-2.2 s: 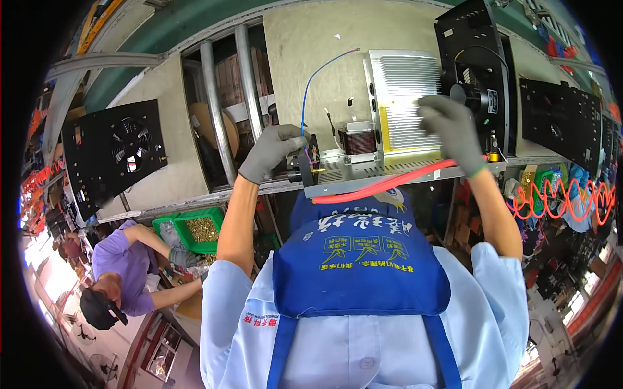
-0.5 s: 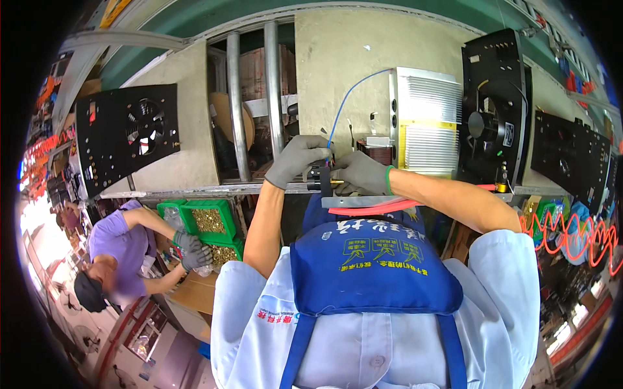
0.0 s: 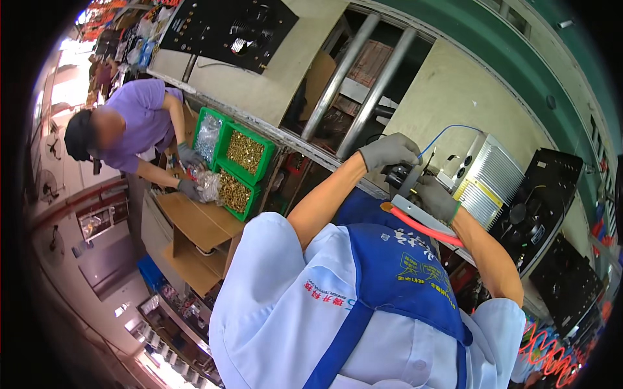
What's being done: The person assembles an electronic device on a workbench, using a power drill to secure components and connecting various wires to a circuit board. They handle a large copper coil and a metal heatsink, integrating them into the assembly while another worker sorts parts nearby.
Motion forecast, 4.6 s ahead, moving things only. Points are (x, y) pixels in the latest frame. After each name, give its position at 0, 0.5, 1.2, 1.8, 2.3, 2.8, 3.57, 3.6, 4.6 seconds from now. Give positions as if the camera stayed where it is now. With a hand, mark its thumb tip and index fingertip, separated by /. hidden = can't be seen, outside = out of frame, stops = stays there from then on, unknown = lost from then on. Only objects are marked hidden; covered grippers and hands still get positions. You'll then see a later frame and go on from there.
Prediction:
small open-end wrench: hidden hidden hidden hidden outside outside hidden hidden (432, 148)
left hand: (414, 162)/(417, 162) (418, 160)/(420, 161) (416, 158)/(415, 162) (406, 158)/(408, 159) (407, 156)/(411, 160) (407, 158)/(410, 162) (412, 155)/(411, 162) (413, 155)/(411, 162) (413, 149)/(408, 160)
right hand: (407, 182)/(402, 186) (409, 178)/(404, 183) (411, 192)/(398, 186) (399, 189)/(390, 182) (395, 181)/(393, 182) (413, 184)/(415, 182) (523, 49)/(519, 41) (519, 66)/(516, 56) (422, 151)/(412, 160)

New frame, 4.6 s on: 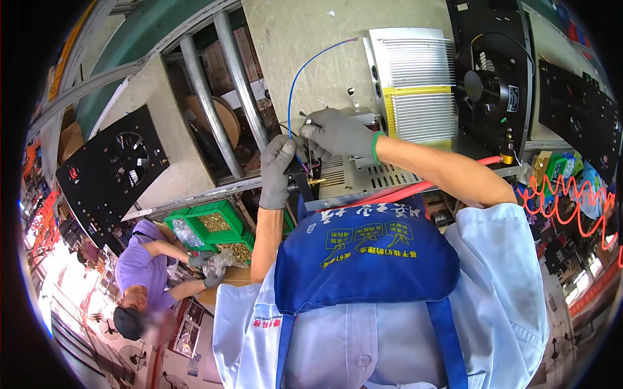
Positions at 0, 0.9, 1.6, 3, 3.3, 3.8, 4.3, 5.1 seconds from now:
device chassis with heatsink and fan: (411, 117) (411, 117) (411, 117) (411, 117) (411, 117) (417, 119) (413, 116) (399, 125)
small open-end wrench: (308, 121) (300, 145) (307, 122) hidden hidden hidden hidden hidden
left hand: (292, 141)/(300, 149) (292, 140)/(300, 148) (294, 143)/(302, 157) (291, 130)/(291, 131) (283, 104)/(297, 116) (302, 92)/(294, 95) (319, 82)/(315, 94) (299, 156)/(301, 163)
right hand: (303, 129)/(307, 140) (294, 154)/(304, 145) (304, 129)/(311, 142) unknown

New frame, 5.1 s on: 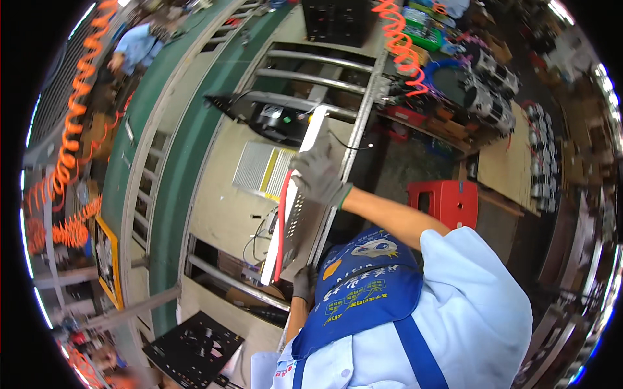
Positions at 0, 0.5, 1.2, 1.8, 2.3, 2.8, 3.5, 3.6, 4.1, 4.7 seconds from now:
device chassis with heatsink and fan: (277, 185) (263, 183) (239, 186) (220, 189) stops
metal panel with copper coil and circuit boards: hidden hidden (524, 371) (524, 371) (524, 371) (524, 371) (524, 371) (524, 371) (524, 371) (505, 379)
left hand: (306, 266)/(313, 268) (312, 249)/(309, 247) (437, 213)/(436, 215) (454, 226)/(450, 224) (470, 235)/(466, 235) (502, 249)/(500, 247) (525, 276)/(525, 274) (530, 279)/(529, 276) (523, 336)/(521, 334) (499, 372)/(498, 368)
right hand: (295, 178)/(296, 167) (433, 251)/(432, 254) (407, 314)/(401, 316) (476, 286)/(475, 288) (501, 262)/(502, 257) (487, 326)/(483, 326) (518, 325)/(516, 324) (523, 327)/(520, 326) (496, 346)/(494, 346) (465, 369)/(463, 368)

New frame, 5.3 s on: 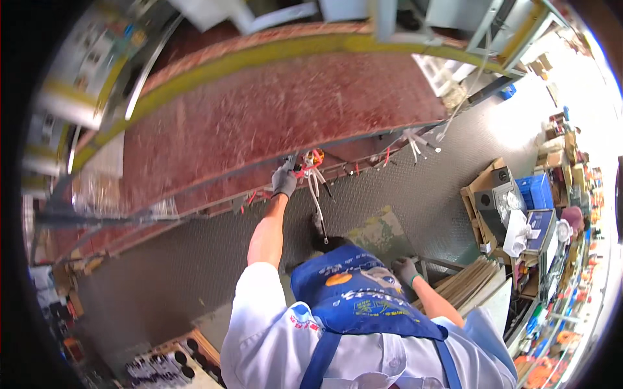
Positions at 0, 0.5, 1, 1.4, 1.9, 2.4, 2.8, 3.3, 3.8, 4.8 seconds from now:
metal panel with copper coil and circuit boards: (304, 163) (280, 200) (281, 223) (271, 249) (251, 346) outside outside outside outside outside
left hand: (290, 169)/(290, 165) (270, 241)/(271, 232) (283, 265)/(282, 258) (286, 303)/(285, 304) (316, 346)/(313, 341) outside outside outside outside outside
right hand: (391, 268)/(389, 267) (323, 218)/(322, 208) (289, 204)/(283, 202) (268, 237)/(263, 245) (249, 346)/(243, 340) outside outside outside outside outside

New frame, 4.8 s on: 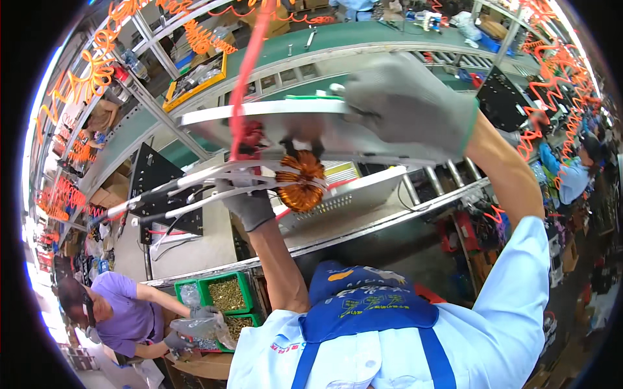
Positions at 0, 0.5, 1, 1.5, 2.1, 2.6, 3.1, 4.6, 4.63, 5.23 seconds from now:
device chassis with heatsink and fan: (341, 199) (341, 199) (341, 199) (341, 199) (341, 199) (341, 199) (341, 199) (341, 199) (341, 199) (345, 179)
metal panel with copper coil and circuit boards: (321, 136) (278, 120) (300, 155) (306, 162) (311, 150) (300, 156) (299, 157) (300, 143) (300, 143) (304, 132)
left hand: (218, 172)/(225, 161) (230, 168)/(229, 168) (246, 180)/(248, 176) (245, 186)/(251, 181) (251, 185)/(257, 181) (254, 191)/(261, 186) (264, 195)/(271, 192) (361, 180)/(363, 173) (362, 180)/(365, 174) (298, 136)/(285, 134)
right hand: (363, 114)/(370, 106) (268, 97)/(266, 96) (291, 137)/(289, 137) (296, 141)/(294, 141) (327, 123)/(333, 114) (347, 125)/(350, 121) (349, 125)/(353, 119) (350, 123)/(352, 120) stops

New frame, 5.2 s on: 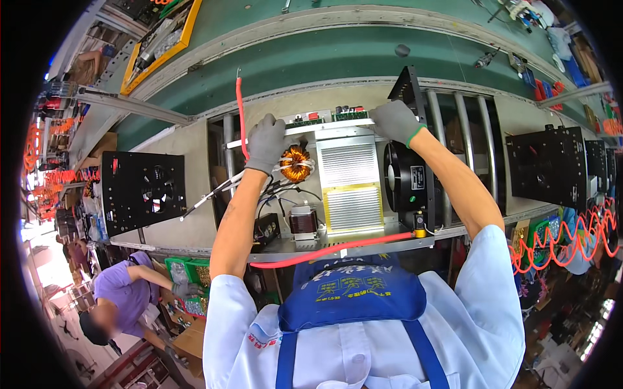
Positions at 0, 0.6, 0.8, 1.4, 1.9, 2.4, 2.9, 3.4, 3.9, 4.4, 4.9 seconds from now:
device chassis with heatsink and fan: (349, 204) (352, 207) (350, 205) (350, 206) (352, 208) (352, 208) (352, 208) (352, 208) (352, 208) (317, 252) (245, 327)
metal panel with copper coil and circuit boards: (307, 131) (308, 131) (306, 129) (305, 138) (307, 140) (307, 145) (304, 139) (304, 139) (305, 138) (291, 151) (291, 151)
left hand: (298, 137)/(280, 131) (297, 135)/(280, 128) (294, 135)/(277, 127) (289, 139)/(278, 131) (367, 177)/(363, 159) (382, 157)/(365, 143) (363, 192)/(372, 148) (354, 187)/(372, 151) (358, 182)/(364, 149) (261, 248)/(244, 241) (224, 279)/(221, 277)
right hand: (371, 125)/(378, 121) (370, 124)/(380, 120) (367, 123)/(376, 118) (376, 128)/(380, 124) (381, 129)/(382, 123) (378, 130)/(383, 122) (377, 127)/(379, 120) (376, 132)/(381, 128) (377, 137)/(384, 125) outside outside

